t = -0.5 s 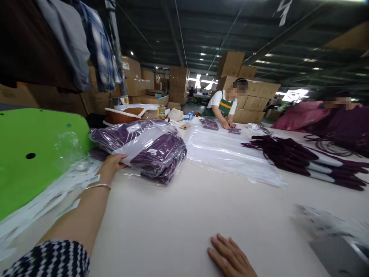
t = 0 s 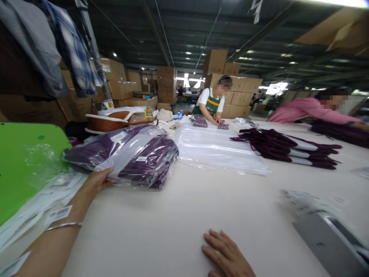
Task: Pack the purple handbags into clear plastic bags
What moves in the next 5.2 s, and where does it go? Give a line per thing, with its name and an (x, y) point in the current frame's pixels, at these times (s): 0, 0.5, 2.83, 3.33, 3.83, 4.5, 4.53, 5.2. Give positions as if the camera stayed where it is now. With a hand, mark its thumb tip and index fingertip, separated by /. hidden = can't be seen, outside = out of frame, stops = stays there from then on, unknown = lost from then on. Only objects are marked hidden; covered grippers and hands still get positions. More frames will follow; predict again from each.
purple handbag with white band: (291, 142) (291, 142) (284, 139) (293, 134) (304, 105) outside outside hidden
right hand: (209, 274)/(199, 249) (209, 275)/(201, 252) (293, 139)/(288, 143) (295, 126)/(297, 125) (342, 82)/(349, 78) unknown

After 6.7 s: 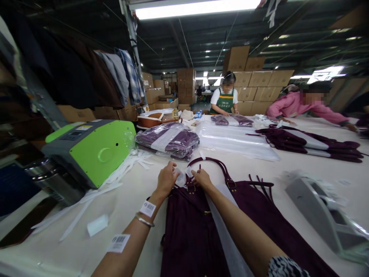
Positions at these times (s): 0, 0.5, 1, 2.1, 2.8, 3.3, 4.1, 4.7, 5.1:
purple handbag with white band: (231, 231) (231, 231) (231, 231) (231, 231) (230, 256) (237, 254) (264, 250) (249, 246) (251, 248)
left hand: (178, 176)/(177, 171) (195, 226)/(197, 223) (180, 198)/(187, 194) (178, 218)/(189, 206) (164, 203)/(170, 201) (174, 205)/(172, 206) outside (207, 230)/(204, 209) (182, 212)/(182, 213)
right hand: (191, 171)/(194, 173) (189, 173)/(190, 172) (186, 173)/(191, 172) (203, 205)/(198, 195) outside unknown

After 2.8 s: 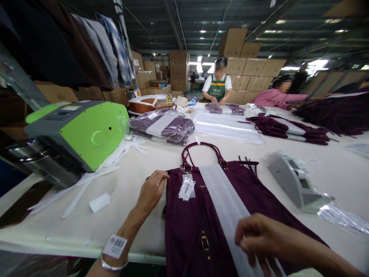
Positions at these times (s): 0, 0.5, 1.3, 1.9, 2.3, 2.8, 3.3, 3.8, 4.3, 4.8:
purple handbag with white band: (224, 212) (223, 213) (227, 196) (222, 201) (226, 201) (215, 207) (207, 210) (202, 191) stops
left hand: (165, 178)/(169, 177) (173, 182)/(171, 183) outside (202, 199)/(200, 183) (181, 185)/(181, 187) (176, 196)/(177, 199) (191, 155)/(188, 158) (188, 156)/(186, 154) (188, 156)/(187, 153) (193, 151)/(190, 152)

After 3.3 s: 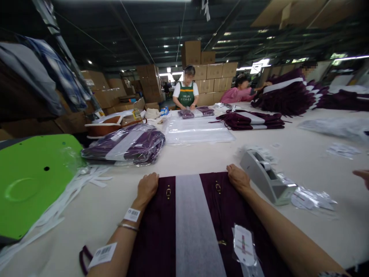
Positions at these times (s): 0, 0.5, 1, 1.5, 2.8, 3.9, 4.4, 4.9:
purple handbag with white band: (196, 227) (189, 210) stops
clear plastic bag: hidden hidden hidden hidden (193, 128) (192, 126) (169, 156) (117, 223)
left hand: (159, 173)/(158, 177) (157, 174)/(156, 173) (158, 174)/(158, 170) (162, 167)/(161, 169) (187, 140)/(184, 139) (180, 112)/(178, 114) unknown
right hand: (227, 164)/(227, 168) (215, 148)/(219, 141) (213, 156)/(215, 151) (202, 165)/(205, 157) (204, 164)/(205, 160) (205, 163)/(204, 159) unknown

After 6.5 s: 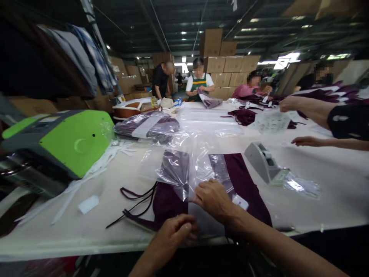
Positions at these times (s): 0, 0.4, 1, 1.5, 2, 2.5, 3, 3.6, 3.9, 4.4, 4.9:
clear plastic bag: (193, 165) (187, 163) (186, 163) (193, 168) (196, 172) (194, 174) (191, 174) (195, 77) (197, 123) (194, 136) (185, 139)
left hand: (189, 219)/(194, 219) (190, 197)/(187, 204) (189, 192)/(187, 193) (196, 220)/(197, 221) (174, 180)/(179, 178) (151, 187)/(157, 177) (129, 188)/(130, 189) (124, 69)/(133, 68) (166, 139)/(167, 141) (169, 148)/(167, 155) (162, 145)/(158, 149)
right hand: (191, 196)/(198, 198) (190, 207)/(208, 199) (197, 192)/(197, 197) (212, 166)/(213, 167) (205, 194)/(207, 189) (241, 178)/(240, 180) (252, 182)/(256, 184) (275, 91)/(265, 107) (232, 136)/(234, 141) (227, 144)/(230, 149) (226, 142)/(232, 144)

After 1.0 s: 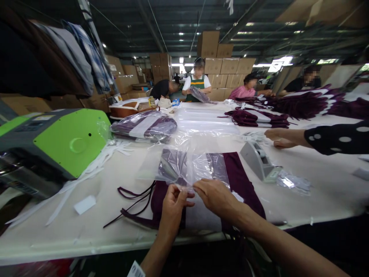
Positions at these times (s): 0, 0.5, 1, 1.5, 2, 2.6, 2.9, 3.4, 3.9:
clear plastic bag: (186, 162) (192, 166) (195, 170) (193, 172) (190, 173) (194, 78) (196, 123) (193, 136) (184, 138)
left hand: (188, 189)/(187, 191) (195, 217)/(196, 218) (173, 178)/(178, 176) (150, 185)/(156, 175) (129, 187)/(129, 188) (125, 68)/(134, 67) (165, 138)/(166, 141) (168, 147)/(166, 154) (161, 144)/(157, 148)
right hand: (196, 190)/(196, 195) (211, 164)/(211, 165) (204, 191)/(206, 187) (238, 175)/(238, 178) (249, 180)/(253, 182) (271, 93)/(261, 107) (229, 136)/(232, 140) (225, 144)/(228, 148) (224, 141)/(229, 143)

